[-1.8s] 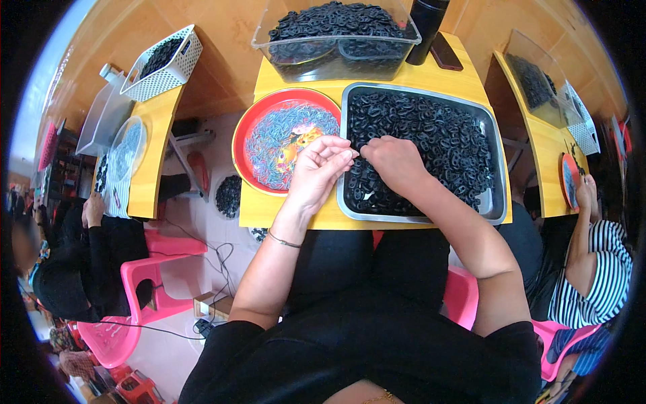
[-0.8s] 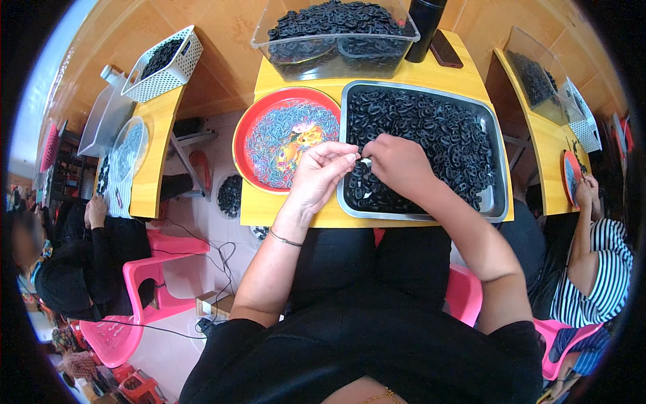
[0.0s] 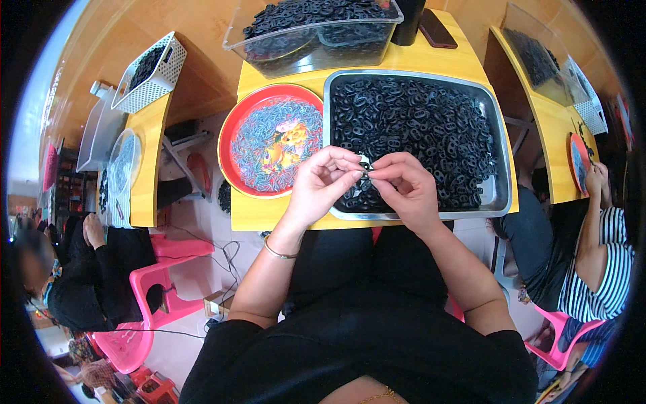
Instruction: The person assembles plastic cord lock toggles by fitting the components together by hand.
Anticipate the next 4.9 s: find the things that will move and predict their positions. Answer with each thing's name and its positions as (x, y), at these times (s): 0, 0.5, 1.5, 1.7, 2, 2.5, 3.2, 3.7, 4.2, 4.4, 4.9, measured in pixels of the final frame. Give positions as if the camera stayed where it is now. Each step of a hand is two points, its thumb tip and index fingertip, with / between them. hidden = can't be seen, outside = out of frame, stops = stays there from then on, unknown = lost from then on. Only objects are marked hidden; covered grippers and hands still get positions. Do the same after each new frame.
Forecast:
left hand: (360, 171)/(359, 157) (364, 174)/(363, 153) (363, 177)/(363, 152) (366, 176)/(365, 148) (363, 171)/(361, 148) (365, 172)/(366, 171) (370, 176)/(367, 164) (368, 174)/(368, 165) (362, 170)/(366, 160) (362, 171)/(367, 159) (368, 176)/(375, 164)

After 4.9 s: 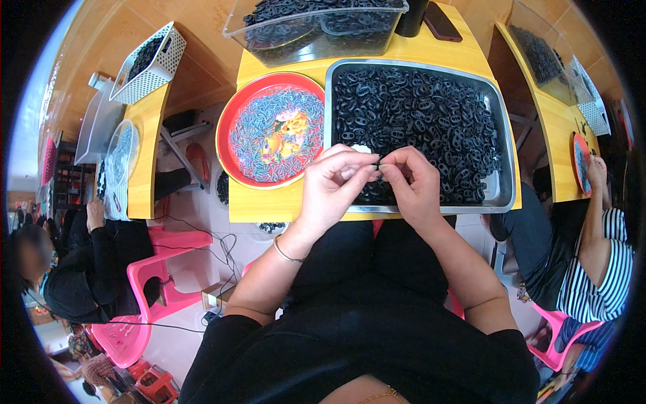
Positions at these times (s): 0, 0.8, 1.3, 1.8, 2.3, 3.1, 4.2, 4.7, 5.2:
black plastic cord lock body: (378, 164) (376, 161) (377, 163) (380, 167) (378, 160) (377, 162) (388, 152) (392, 153) (384, 158)
left hand: (371, 167)/(378, 155) (368, 162)/(371, 148) (372, 165)/(375, 153) (373, 168)/(377, 156) (370, 162)/(372, 150) (372, 165)/(373, 153) (362, 168)/(366, 161) (363, 168)/(365, 164) (366, 162)/(372, 147)
right hand: (387, 164)/(388, 162) (386, 165)/(387, 158) (389, 164)/(390, 160) (388, 164)/(388, 165) (389, 162)/(386, 155) (385, 163)/(385, 162) (394, 157)/(389, 140) (397, 156)/(393, 140) (391, 162)/(390, 146)

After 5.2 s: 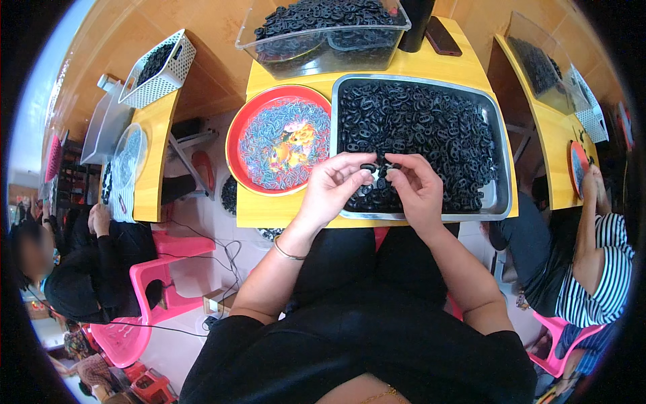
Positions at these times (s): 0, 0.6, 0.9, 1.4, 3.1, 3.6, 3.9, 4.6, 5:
black plastic cord lock body: (387, 168) (383, 169) (383, 167) (383, 167) (377, 173) (373, 187) (375, 182) (365, 141) hidden
black plastic cord lock plunger: (368, 168) (368, 166) (370, 166) (372, 167) (374, 172) (371, 187) (373, 183) (364, 141) hidden
left hand: (370, 171)/(375, 157) (365, 168)/(370, 152) (368, 172)/(372, 153) (369, 173)/(372, 154) (370, 173)/(372, 164) (370, 179)/(366, 163) (371, 178)/(364, 163) (355, 128)/(355, 121) (286, 53)/(284, 43)
right hand: (393, 171)/(392, 157) (393, 172)/(388, 154) (392, 172)/(390, 153) (390, 174)/(389, 156) (383, 181)/(382, 163) (374, 195)/(374, 177) (375, 192)/(374, 172) (381, 186)/(387, 153) (380, 180)/(380, 160)

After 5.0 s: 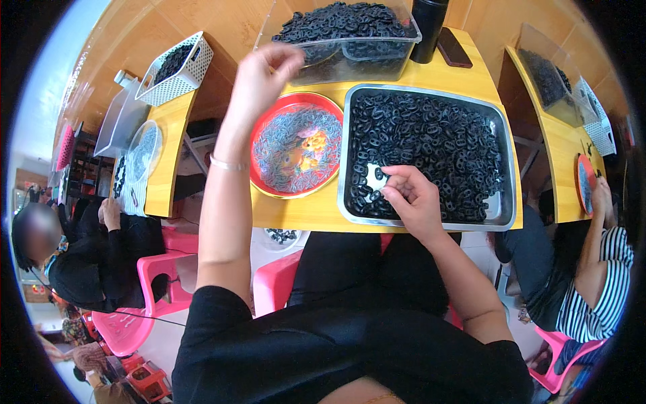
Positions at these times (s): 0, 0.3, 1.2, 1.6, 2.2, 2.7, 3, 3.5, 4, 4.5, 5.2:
small metal spring: hidden hidden (358, 150) (374, 163) (374, 170) (380, 176) (381, 177) (384, 178) (385, 176) (386, 179) hidden
left hand: (300, 62)/(299, 53) (301, 149)/(307, 144) (352, 147)/(350, 140) (372, 164)/(375, 156) (374, 173)/(375, 160) (377, 178)/(377, 158) (378, 178)/(376, 158) (382, 178)/(379, 157) (382, 176)/(383, 174) (383, 180)/(383, 176) (387, 194)/(395, 182)
right hand: (387, 188)/(388, 169) (388, 188)/(386, 175) (403, 170)/(398, 165) (397, 186)/(393, 183) (393, 177)/(389, 170) (395, 179)/(393, 169) (393, 180)/(393, 170) (394, 179)/(394, 169) (399, 177)/(398, 165) (396, 179)/(395, 169) unknown

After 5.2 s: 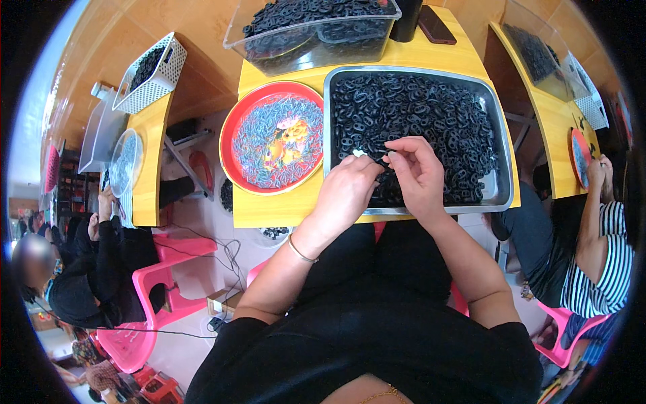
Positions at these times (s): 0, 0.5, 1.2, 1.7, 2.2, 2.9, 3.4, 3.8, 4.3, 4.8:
left hand: (377, 181)/(384, 167) (377, 180)/(379, 165) (368, 162)/(367, 144) (370, 166)/(372, 145) (371, 169)/(374, 148) (371, 168)/(373, 149) (364, 162)/(365, 141) (363, 161)/(365, 141) (368, 165)/(372, 145) (370, 166)/(375, 147)

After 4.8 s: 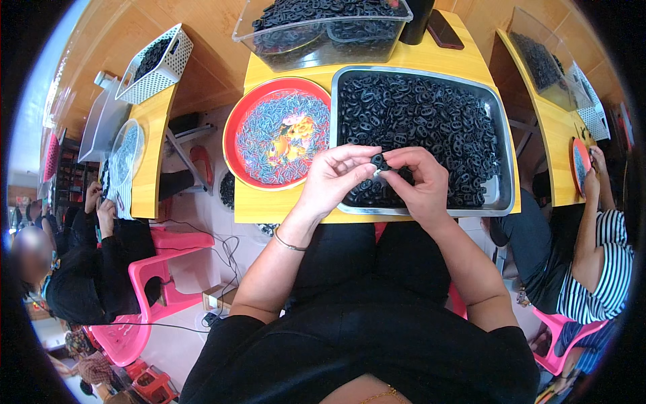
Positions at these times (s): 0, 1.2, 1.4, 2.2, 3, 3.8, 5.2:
black plastic cord lock body: (382, 163) (377, 169) (375, 169) (379, 173) (378, 177) (377, 172) (377, 171)
black plastic cord lock plunger: (378, 160) (375, 166) (374, 167) (377, 172) (376, 177) (375, 171) (375, 171)
left hand: (374, 166)/(381, 147) (371, 164)/(374, 156) (369, 164)/(367, 154) (373, 167)/(371, 163) (374, 172)/(368, 166) (371, 167)/(366, 161) (370, 164)/(367, 157)
right hand: (388, 171)/(394, 161) (382, 178)/(388, 163) (378, 179)/(380, 154) (379, 182)/(381, 161) (376, 187)/(380, 167) (379, 183)/(378, 159) (380, 180)/(380, 156)

